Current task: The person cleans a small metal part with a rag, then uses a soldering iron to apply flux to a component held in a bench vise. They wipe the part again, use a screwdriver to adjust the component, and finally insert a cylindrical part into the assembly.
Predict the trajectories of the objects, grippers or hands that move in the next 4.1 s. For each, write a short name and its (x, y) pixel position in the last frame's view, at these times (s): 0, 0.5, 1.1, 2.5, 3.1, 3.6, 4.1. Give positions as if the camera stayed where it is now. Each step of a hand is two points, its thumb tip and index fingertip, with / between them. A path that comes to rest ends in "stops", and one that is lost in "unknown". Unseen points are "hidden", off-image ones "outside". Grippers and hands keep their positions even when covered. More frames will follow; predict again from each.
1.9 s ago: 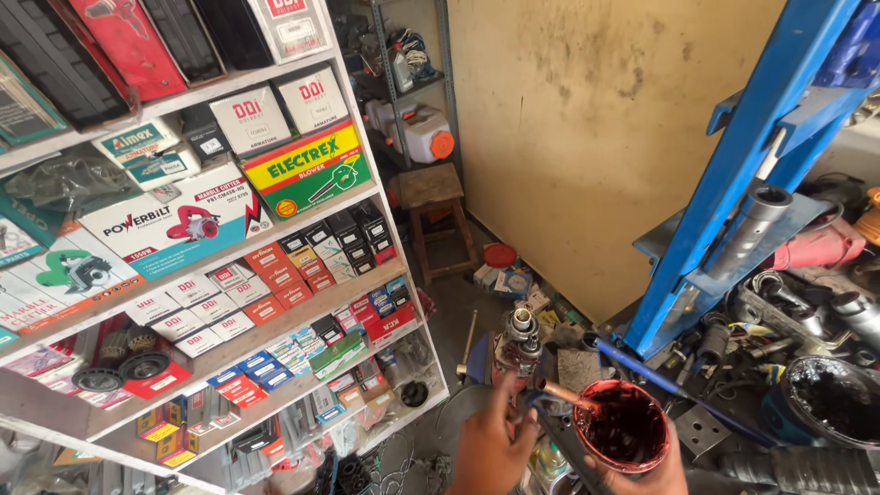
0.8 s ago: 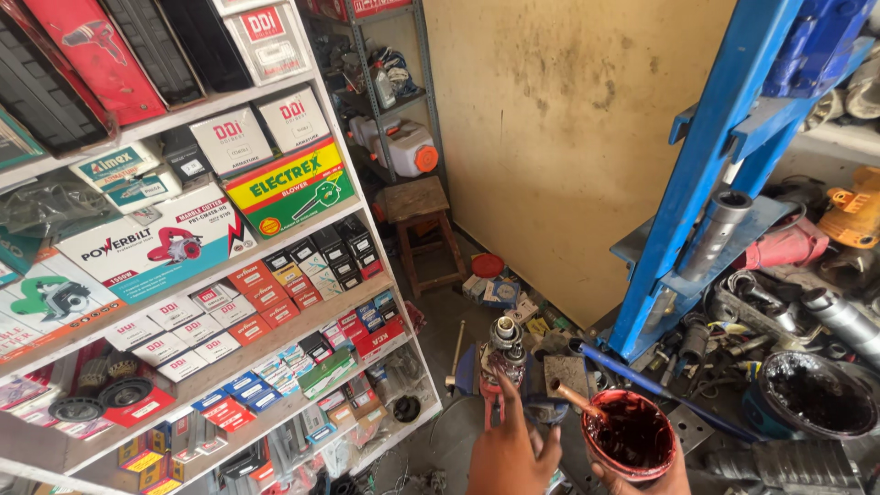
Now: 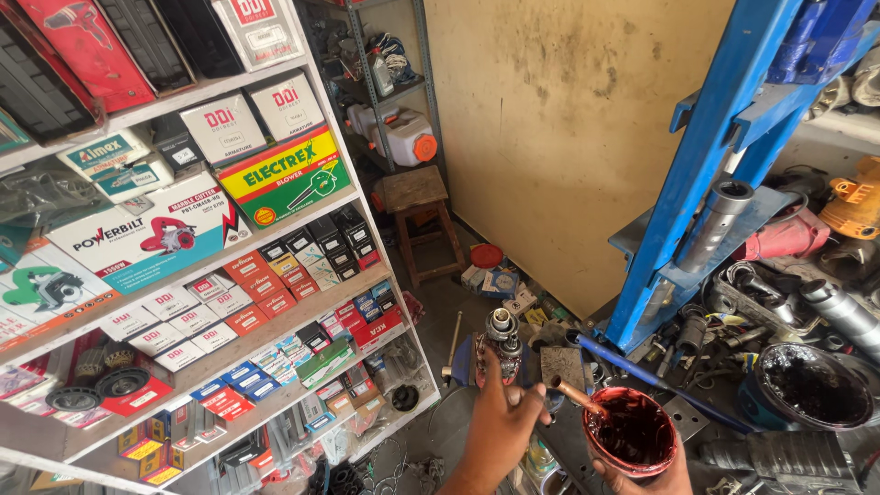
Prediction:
red grease cup with copper stick: (630, 432) (636, 434) (620, 444) (617, 450) (614, 456) (628, 466) (623, 458)
left hand: (541, 390)/(488, 349) (519, 421)/(493, 364) (562, 491)/(587, 426) outside/(596, 472) (543, 387)/(527, 324) (494, 425)/(493, 365) (539, 360)/(513, 345)
right hand: (597, 454)/(634, 399) (601, 461)/(646, 404) (598, 470)/(649, 417) (589, 474)/(643, 422) (587, 482)/(642, 423) (597, 485)/(653, 434) (591, 475)/(644, 417)

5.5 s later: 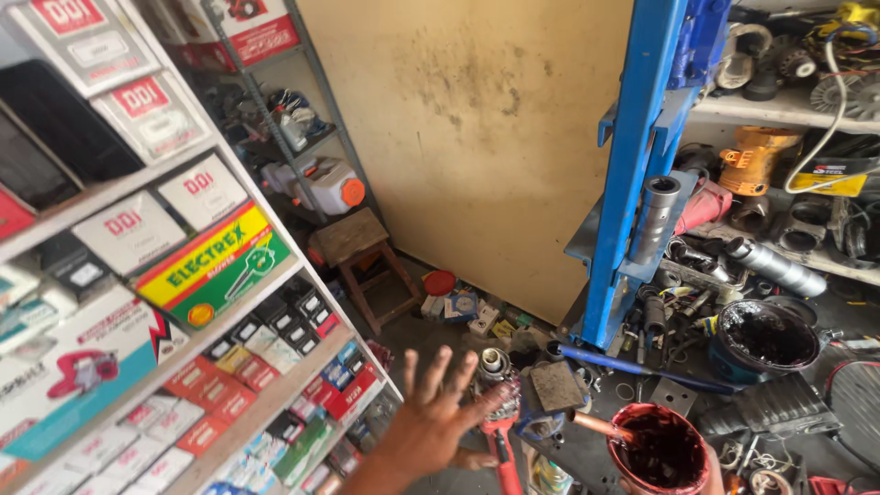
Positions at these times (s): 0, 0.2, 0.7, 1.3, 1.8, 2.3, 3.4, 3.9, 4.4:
red grease cup with copper stick: (659, 450) (668, 460) outside outside outside outside stops
black cylindrical tool housing: (766, 408) (766, 408) (766, 408) (766, 408) (766, 408) (766, 408) (766, 408) (766, 408) (785, 410)
left hand: (495, 464)/(504, 391) (493, 450)/(505, 388) (486, 454)/(501, 393) (664, 494)/(669, 467) outside outside outside outside (809, 443)/(780, 366)
right hand: (624, 470)/(642, 408) (628, 475)/(651, 421) outside/(670, 458) outside outside outside outside outside outside

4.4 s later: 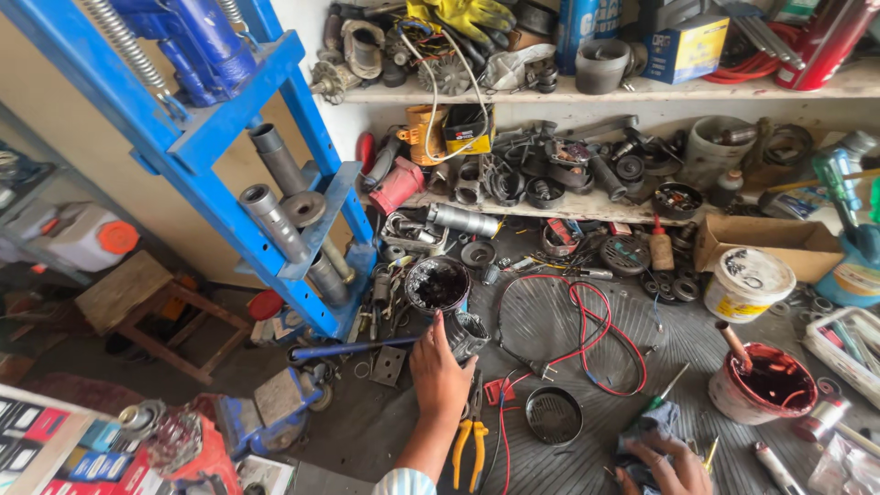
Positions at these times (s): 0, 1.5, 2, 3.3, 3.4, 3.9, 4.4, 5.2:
dark grey rag: (649, 433) (707, 430) stops
black cylindrical tool housing: (463, 338) hidden hidden outside outside outside outside outside
small metal part: hidden hidden hidden (686, 475) (685, 470) (661, 452) (693, 488) hidden
left hand: (476, 359)/(437, 310) (656, 335)/(676, 287) (681, 447)/(662, 374) (681, 483)/(652, 404) (680, 478)/(650, 399) (656, 461)/(629, 389) (699, 494)/(700, 435) (717, 396)/(760, 357)
right hand: (606, 458)/(619, 430) (672, 476)/(677, 450) (675, 485)/(675, 465) (668, 493)/(678, 487) (668, 492)/(677, 487) (667, 489)/(672, 477) outside outside

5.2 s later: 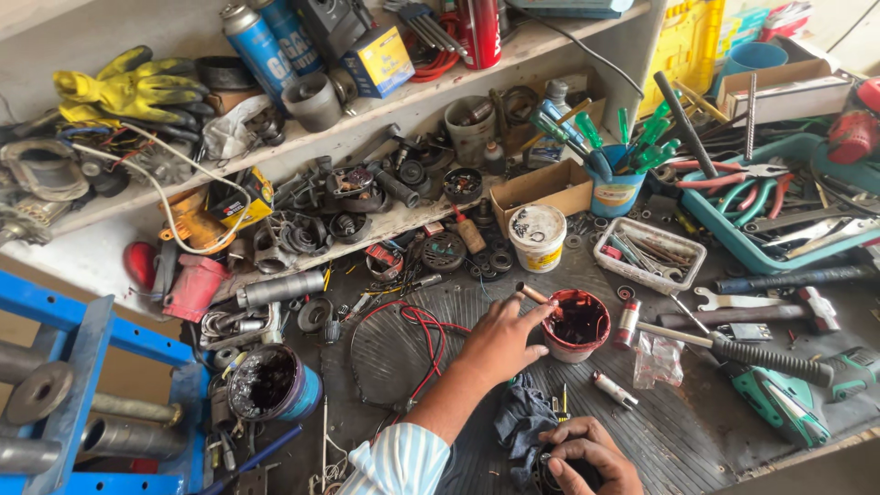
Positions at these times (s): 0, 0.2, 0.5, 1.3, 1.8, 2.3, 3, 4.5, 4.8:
left hand: (541, 352)/(554, 303) (538, 346)/(558, 309) (533, 320)/(557, 309) outside/(534, 445) (527, 475)/(530, 441) (523, 456)/(524, 447) (521, 464)/(526, 445) (518, 491)/(529, 452) (520, 489)/(532, 448)
right hand: (550, 463)/(556, 463) (548, 464)/(554, 463) (550, 462)/(555, 460) (554, 458)/(550, 455) (558, 458)/(545, 448) (541, 464)/(539, 451) (543, 464)/(543, 454) (553, 461)/(549, 452) (553, 461)/(550, 453)

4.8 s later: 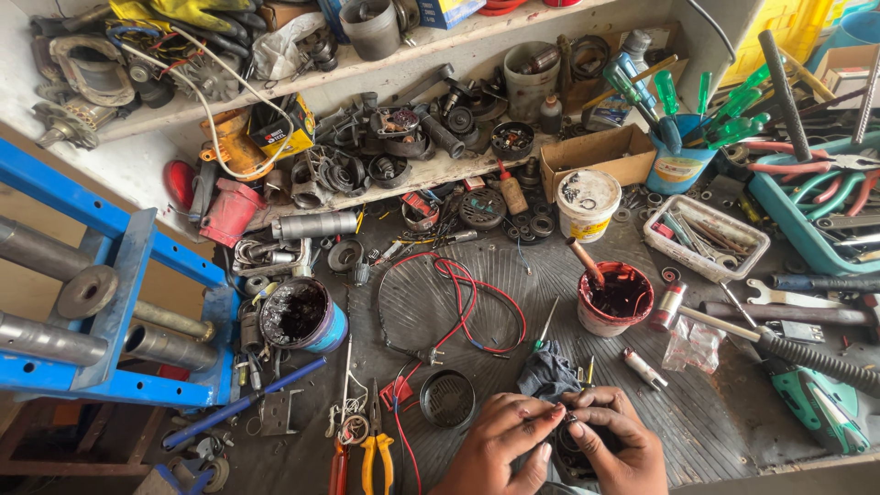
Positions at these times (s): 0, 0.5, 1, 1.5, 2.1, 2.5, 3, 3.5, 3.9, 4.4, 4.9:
dark grey rag: (549, 373) (549, 373) (549, 373) (549, 373) (549, 373) (549, 373) (549, 373) (549, 373) (551, 386) (501, 368) (483, 398)
black cylindrical tool housing: (583, 448) (586, 447) (580, 447) (574, 444) (557, 492) outside outside outside (590, 477) (580, 441) (570, 453)
left hand: (543, 449)/(561, 413) (540, 454)/(550, 424) (559, 426)/(552, 410) (536, 438)/(530, 425) outside/(540, 490) outside outside/(526, 485) outside/(550, 493) (555, 431)/(565, 386) (467, 368)/(480, 353) (450, 390)/(495, 369)
right hand: (573, 428)/(572, 419) (574, 429)/(574, 420) (566, 431)/(565, 419) (603, 444)/(586, 412) outside/(604, 471) outside/(568, 479) outside/(599, 468) outside/(613, 459) outside/(634, 419) (566, 452)/(583, 375) (527, 455)/(518, 415)

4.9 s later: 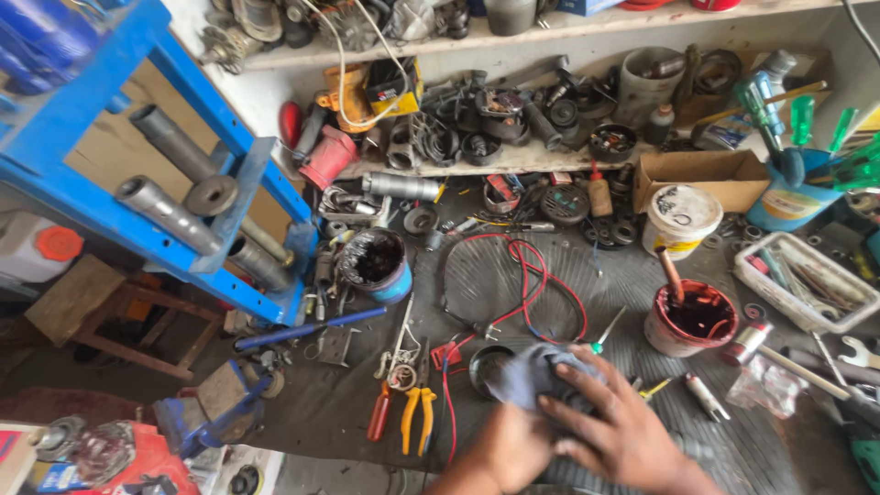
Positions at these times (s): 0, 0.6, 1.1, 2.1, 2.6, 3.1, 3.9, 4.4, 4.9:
dark grey rag: (540, 380) (587, 346) (657, 351) (626, 354) (663, 342) (613, 369) (536, 400) (463, 358) (408, 326)
black cylindrical tool housing: (630, 447) (612, 456) (612, 456) (612, 456) (612, 456) (612, 456) (612, 456) (612, 456) (698, 462)
left hand: (512, 363)/(558, 356) (573, 388)/(586, 341) (603, 430)/(618, 392) (608, 413)/(651, 345) (582, 426)/(588, 400) (595, 461)/(603, 441) (511, 363)/(526, 379) (442, 338)/(440, 300) (596, 386)/(583, 355)
right hand: (573, 445)/(573, 405) (644, 324)/(607, 314) (736, 309)/(664, 302) (608, 367)/(642, 310) (629, 348)/(635, 312) (633, 332)/(614, 348) (550, 393)/(650, 322) (599, 494)/(613, 391) (636, 493)/(680, 427)

